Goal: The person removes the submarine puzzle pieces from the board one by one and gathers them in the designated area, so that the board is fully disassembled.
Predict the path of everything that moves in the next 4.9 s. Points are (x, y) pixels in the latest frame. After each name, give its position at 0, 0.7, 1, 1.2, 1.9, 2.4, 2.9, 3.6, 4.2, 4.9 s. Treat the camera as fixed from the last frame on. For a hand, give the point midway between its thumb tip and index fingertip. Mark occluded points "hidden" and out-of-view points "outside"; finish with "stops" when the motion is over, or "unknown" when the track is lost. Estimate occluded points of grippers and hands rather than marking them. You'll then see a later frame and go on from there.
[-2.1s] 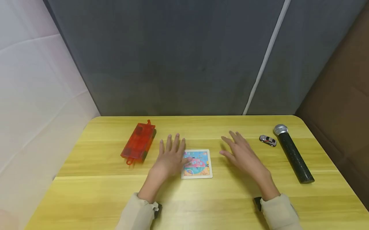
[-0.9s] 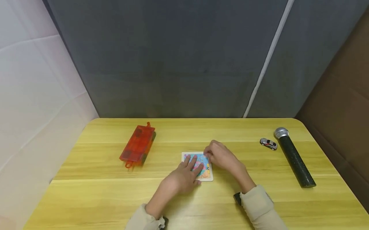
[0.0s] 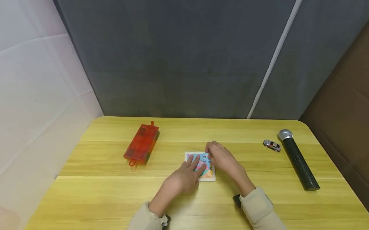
light blue corner puzzle piece: (206, 157) (245, 153) (247, 154) stops
blue edge puzzle piece: (200, 157) (200, 157) (200, 157) (200, 157) (200, 157) (200, 157) (199, 156) (234, 154) stops
right hand: (200, 155) (235, 150) (238, 150) (239, 151) (206, 154) (197, 157) (195, 155) (229, 152) (231, 150) unknown

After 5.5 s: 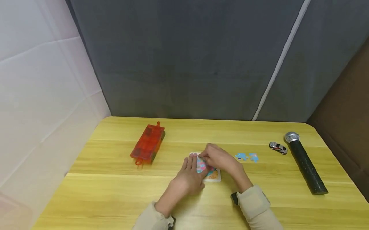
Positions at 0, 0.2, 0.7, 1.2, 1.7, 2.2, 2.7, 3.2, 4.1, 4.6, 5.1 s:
blue and pink corner puzzle piece: hidden hidden (195, 157) (196, 157) (196, 157) (196, 157) (196, 157) (199, 153) (230, 155) stops
right hand: (195, 159) (198, 160) (192, 158) (191, 154) (191, 156) (192, 156) (191, 156) (194, 150) (223, 152) (223, 151) (209, 159)

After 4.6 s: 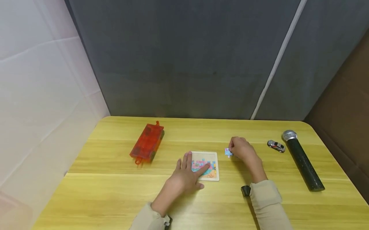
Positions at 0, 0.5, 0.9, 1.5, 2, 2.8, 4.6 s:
pink and blue edge puzzle piece: (213, 165) (213, 165) (213, 165) (211, 166) (211, 165) (257, 167) (258, 167)
right hand: (222, 149) (209, 158) (204, 167) (204, 166) (204, 164) (248, 163) (239, 160)

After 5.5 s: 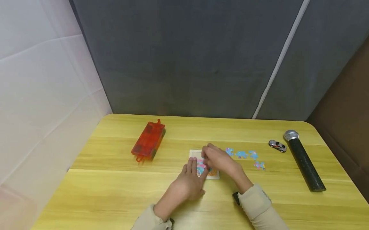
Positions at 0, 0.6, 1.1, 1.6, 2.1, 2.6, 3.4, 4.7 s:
pink center puzzle piece: (202, 164) (203, 163) (204, 163) (203, 163) (203, 163) (203, 163) (232, 165) (245, 166)
right hand: (197, 160) (196, 158) (197, 158) (197, 158) (197, 158) (196, 159) (220, 158) (215, 157)

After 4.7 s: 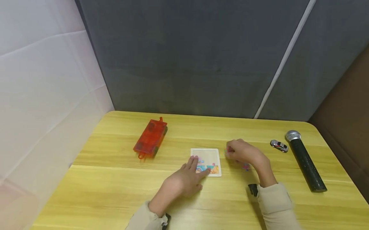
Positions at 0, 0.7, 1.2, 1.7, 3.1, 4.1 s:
pink and blue edge puzzle piece: (200, 162) (200, 162) (197, 161) (206, 151) (232, 162) hidden
left hand: (197, 176) (191, 172) (191, 175) (190, 174) (190, 173) (200, 178)
right hand: (217, 156) (194, 160) (193, 158) (201, 150) (225, 157) (205, 168)

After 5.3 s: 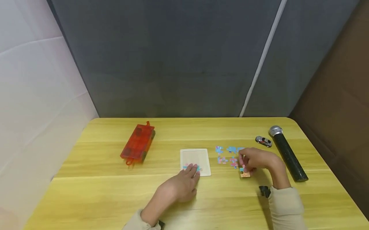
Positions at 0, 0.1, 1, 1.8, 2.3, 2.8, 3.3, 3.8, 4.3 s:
orange corner puzzle piece: (244, 172) (254, 174) (253, 171) (253, 171) (253, 171) (253, 171) hidden hidden hidden
turquoise and orange edge puzzle piece: (198, 169) (198, 169) (198, 169) (198, 169) (195, 170) (225, 169) (237, 174) stops
right hand: (234, 168) (242, 168) unknown

